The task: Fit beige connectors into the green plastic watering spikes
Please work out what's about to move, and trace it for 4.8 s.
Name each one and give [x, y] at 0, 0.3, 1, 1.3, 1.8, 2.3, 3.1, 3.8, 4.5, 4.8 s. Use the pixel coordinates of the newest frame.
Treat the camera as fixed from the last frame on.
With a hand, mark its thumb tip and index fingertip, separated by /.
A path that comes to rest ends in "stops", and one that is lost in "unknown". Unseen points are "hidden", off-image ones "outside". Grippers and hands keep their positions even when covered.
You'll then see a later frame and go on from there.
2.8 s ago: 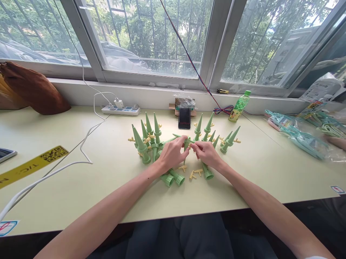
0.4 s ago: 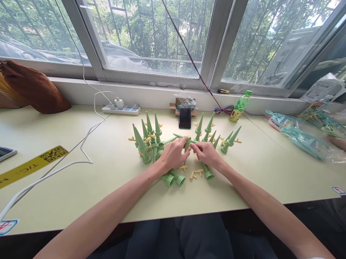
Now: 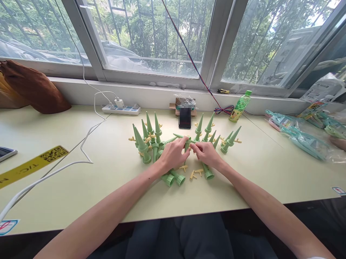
left hand: [189, 148]/[189, 143] [189, 148]/[189, 143] [189, 148]/[190, 141] [190, 147]/[189, 139] [189, 146]/[188, 139] [187, 146]/[192, 137] [191, 147]/[191, 145] [191, 151]/[187, 154] [192, 147]/[186, 149] [185, 143]/[184, 146]
right hand: [191, 144]/[197, 155] [191, 144]/[197, 155] [192, 142]/[197, 155] [193, 141]/[196, 155] [193, 141]/[194, 148] [195, 138]/[199, 149] [196, 137]/[202, 150] [189, 147]/[193, 148] [194, 141]/[198, 148] [195, 140]/[199, 146]

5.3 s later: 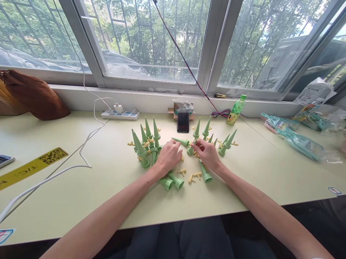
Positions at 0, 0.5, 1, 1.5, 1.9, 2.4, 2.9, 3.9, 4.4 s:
left hand: [181, 149]/[180, 151] [179, 150]/[178, 149] [179, 150]/[177, 151] [177, 150]/[178, 152] [174, 151]/[178, 154] [175, 150]/[179, 152] [174, 152]/[178, 154] [179, 152]/[181, 155] [179, 151]/[183, 155]
right hand: [192, 144]/[194, 149] [191, 146]/[193, 147] [191, 148]/[192, 146] [191, 148]/[192, 143] [195, 144]/[198, 142] [188, 153]/[185, 151] stops

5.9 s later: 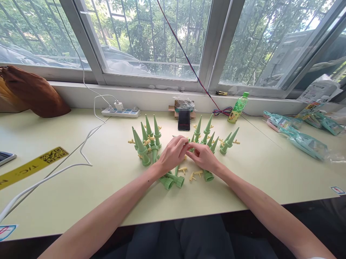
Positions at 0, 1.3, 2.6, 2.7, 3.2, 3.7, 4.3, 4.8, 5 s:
green plastic watering spike: [184, 140] [185, 141] [179, 138] [179, 138] [179, 138] [180, 140] [178, 142] stops
green watering spike with beige connector: [157, 131] [157, 131] [157, 131] [157, 131] [157, 131] [157, 131] [162, 129] [164, 131] [164, 131]
green plastic watering spike: [165, 181] [165, 181] [165, 181] [165, 181] [162, 176] hidden hidden hidden [176, 177]
green plastic watering spike: [175, 178] [175, 178] [175, 178] [175, 178] [167, 169] [169, 165] [171, 165] [173, 164] [186, 178]
green plastic watering spike: [177, 168] [178, 158] [178, 158] [178, 158] [178, 158] [178, 158] [178, 158] [178, 158] hidden
left hand: [188, 145]/[189, 147] [188, 141]/[184, 145] [181, 133]/[175, 141] [180, 133]/[175, 141] [181, 134]/[175, 142] [183, 136]/[176, 142] [180, 136]/[175, 144] [178, 135]/[173, 144] [180, 137]/[175, 146]
right hand: [187, 151]/[184, 149] [187, 149]/[186, 143] [181, 163]/[182, 164] [176, 176]/[177, 174] [164, 196]/[165, 191] [167, 184]/[169, 182] [169, 181]/[174, 184] [171, 182]/[177, 183] [177, 160]/[183, 165]

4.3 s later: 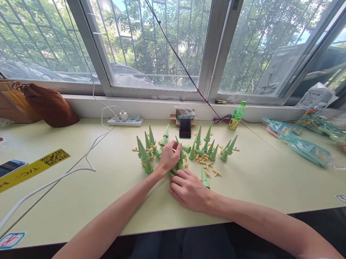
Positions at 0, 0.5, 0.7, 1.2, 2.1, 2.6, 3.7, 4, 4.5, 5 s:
green plastic watering spike: [180, 150] [178, 150] [179, 150] [183, 155] [187, 160] [187, 159] [188, 162] stops
green watering spike with beige connector: [165, 137] [167, 139] [167, 139] [166, 142] [165, 145] [167, 148] [160, 147] stops
green plastic watering spike: [173, 173] [175, 172] [188, 185] stops
left hand: [182, 143]/[177, 151] [180, 143]/[175, 151] [181, 145]/[177, 153] [184, 149]/[179, 157] [188, 152]/[183, 159] [188, 152]/[184, 160] [187, 155]/[183, 165] [187, 155]/[183, 165] [187, 155]/[183, 165] [185, 156]/[185, 154]
right hand: [172, 189]/[177, 192] [173, 190]/[179, 191] [180, 167]/[185, 172] [166, 138]/[167, 136] [169, 149]/[161, 146] [169, 148]/[164, 152] [164, 136]/[173, 127] [165, 136]/[174, 127] [166, 136]/[174, 126] [163, 146]/[163, 142]

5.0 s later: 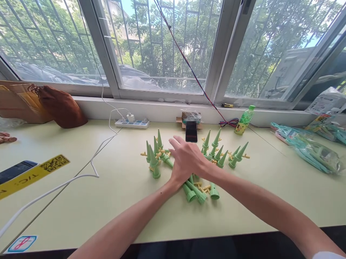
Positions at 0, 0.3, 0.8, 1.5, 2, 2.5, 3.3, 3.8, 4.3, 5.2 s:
green plastic watering spike: [194, 167] [193, 166] [184, 151] [185, 152] [191, 153] [189, 154] [191, 153] [192, 157] [191, 158] [190, 162]
beige plastic connector: hidden hidden hidden hidden hidden [197, 172] [203, 164] [200, 162] [199, 162] [195, 166]
left hand: [192, 160]/[192, 158] [193, 156]/[188, 165] [186, 146]/[184, 154] [184, 144]/[184, 152] [188, 146]/[187, 152] [187, 147]/[186, 154] [191, 146]/[188, 152] [196, 149]/[189, 154] [198, 151]/[191, 157] [199, 155]/[187, 159]
right hand: [172, 150]/[171, 146] [200, 169]/[193, 169] [201, 162]/[199, 163] [198, 181]/[199, 181] [197, 181]/[200, 181] [197, 173]/[201, 178] [203, 158]/[205, 162] [201, 161]/[202, 161] [201, 162]/[200, 161] [198, 168]/[196, 168]

